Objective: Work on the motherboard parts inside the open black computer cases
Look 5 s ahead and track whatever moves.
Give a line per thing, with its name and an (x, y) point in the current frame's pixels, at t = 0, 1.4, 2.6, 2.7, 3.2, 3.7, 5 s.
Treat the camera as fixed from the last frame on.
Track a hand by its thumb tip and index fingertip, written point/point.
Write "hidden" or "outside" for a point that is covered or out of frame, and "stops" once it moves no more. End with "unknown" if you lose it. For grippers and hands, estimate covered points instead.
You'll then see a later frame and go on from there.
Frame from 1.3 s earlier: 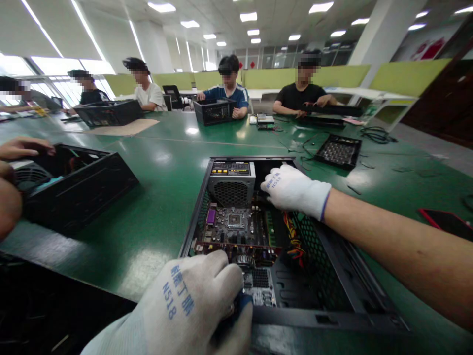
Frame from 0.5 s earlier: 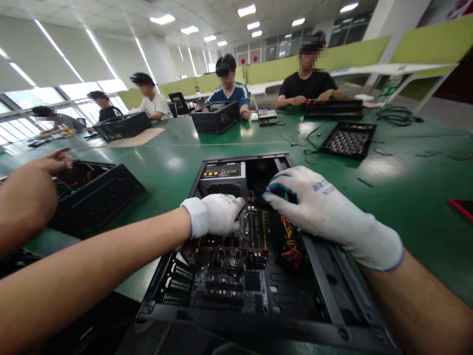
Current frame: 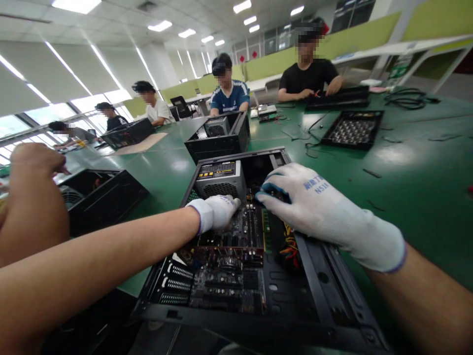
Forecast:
black computer case with red expansion card: (244, 242) (244, 242) (246, 241) (246, 240) (246, 241) (245, 241) (153, 222)
left hand: (230, 226)/(236, 208) (227, 225)/(231, 217) (228, 225)/(232, 216) (228, 224)/(233, 215) (230, 226)/(234, 214) (229, 231)/(234, 217) (219, 279)/(217, 263)
right hand: (259, 195)/(264, 192) (259, 195)/(268, 196) (260, 195)/(269, 197) (259, 195)/(268, 196) (260, 195)/(268, 196) (260, 196)/(266, 193) (182, 196)/(194, 179)

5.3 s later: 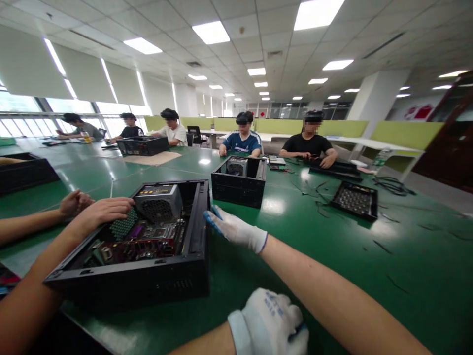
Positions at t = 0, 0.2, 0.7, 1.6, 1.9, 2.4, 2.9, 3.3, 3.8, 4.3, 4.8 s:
black computer case with red expansion card: (130, 227) (101, 211) stops
black computer case with gray power supply: (240, 179) (240, 179) (238, 180) (270, 244) (283, 262) (296, 315) (302, 332) (305, 330) (302, 329) (304, 333) (305, 335)
dark blue CPU cooler fan: hidden hidden hidden (261, 245) (261, 245) (261, 245) (254, 271) (258, 266) (287, 261) (294, 248) (293, 249)
left hand: (312, 342)/(296, 329) (299, 331)/(283, 321) (294, 322)/(280, 308) (280, 295)/(267, 299) (272, 296)/(255, 304) outside outside outside outside outside outside

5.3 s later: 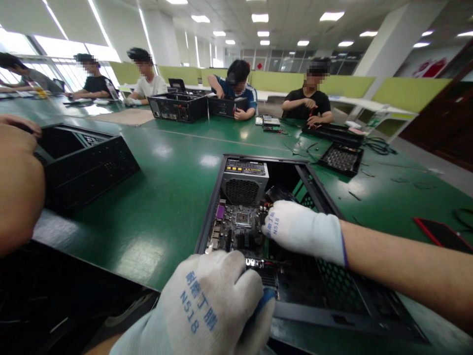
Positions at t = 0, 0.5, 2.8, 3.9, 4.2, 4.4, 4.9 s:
black computer case with gray power supply: (277, 249) (274, 248) (274, 244) (282, 246) stops
left hand: (262, 291)/(246, 308) (262, 289)/(248, 307) (254, 289)/(248, 296) (238, 228)/(244, 210) (235, 228)/(243, 213) (237, 227)/(244, 214) (240, 224)/(243, 214)
right hand: (272, 229)/(273, 235) (279, 227)/(279, 234) (264, 203)/(262, 200) (299, 206)/(289, 205) (297, 207)/(287, 203) stops

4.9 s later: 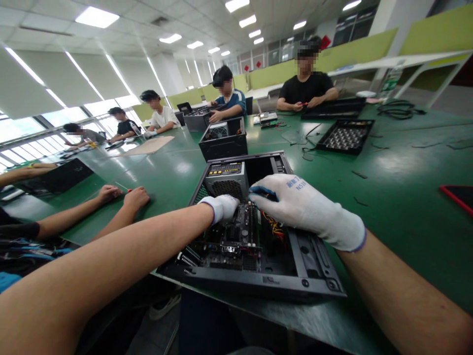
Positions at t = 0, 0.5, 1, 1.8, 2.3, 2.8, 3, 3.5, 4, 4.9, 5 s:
black computer case with gray power supply: (246, 228) (246, 229) (245, 227) (248, 227) (247, 227) (250, 233) (251, 229) (185, 213) (106, 199) stops
left hand: (233, 220)/(237, 211) (235, 218)/(237, 211) (232, 217)/(236, 211) (234, 219)/(237, 211) (232, 224)/(239, 214) (247, 215)/(244, 204) (231, 234)/(227, 229) (113, 182)/(134, 188) (233, 247)/(234, 245) (256, 227)/(251, 223) (256, 228)/(251, 223)
right hand: (251, 196)/(251, 193) (251, 197)/(251, 193) (251, 197)/(252, 194) (251, 198)/(253, 196) (251, 197)/(252, 196) (280, 195)/(287, 168) (290, 201)/(296, 176) (205, 189)/(217, 169) (181, 202)/(197, 182) (229, 150)/(233, 135) (229, 150)/(232, 136)

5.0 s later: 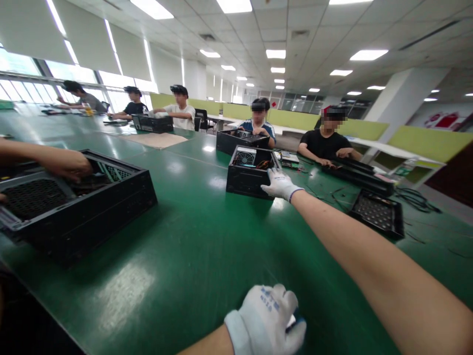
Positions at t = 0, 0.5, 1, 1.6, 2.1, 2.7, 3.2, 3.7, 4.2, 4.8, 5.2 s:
black computer case with green motherboard: (252, 173) (255, 179) (274, 228) (330, 317) outside outside outside outside outside outside outside
turquoise CPU cooler fan: hidden hidden (272, 212) (272, 212) (272, 212) (285, 309) (300, 318) (322, 301) (333, 265) (321, 260) (319, 267)
small silver CPU chips: (291, 320) (290, 321) (291, 331) outside hidden hidden hidden hidden hidden hidden hidden
left hand: (306, 330)/(291, 312) (304, 330)/(291, 310) (306, 333)/(298, 324) outside unknown
right hand: (261, 186)/(267, 171) (262, 186)/(269, 180) (288, 246)/(298, 248) outside unknown

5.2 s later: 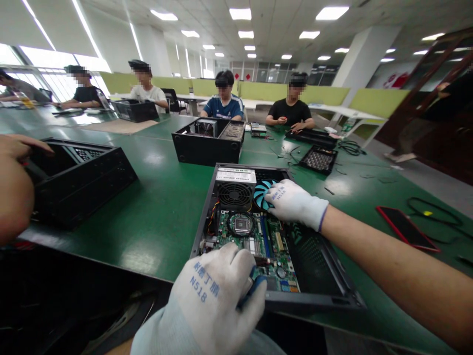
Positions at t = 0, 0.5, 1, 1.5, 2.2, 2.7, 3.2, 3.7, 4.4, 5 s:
left hand: (254, 275)/(250, 279) (255, 277)/(250, 279) (253, 228)/(252, 219) (245, 230)/(249, 218) (243, 228)/(243, 219) (241, 228)/(243, 219) (241, 228)/(242, 219) (242, 227)/(243, 215) (243, 233)/(246, 221) (266, 218)/(261, 210)
right hand: (270, 208)/(272, 205) (268, 204)/(277, 202) (271, 200)/(276, 200) (271, 204)/(273, 199) (271, 204)/(275, 199) (272, 204)/(274, 199) (272, 204)/(275, 199) (273, 203)/(274, 196) (273, 204)/(274, 199) (300, 208)/(305, 188)

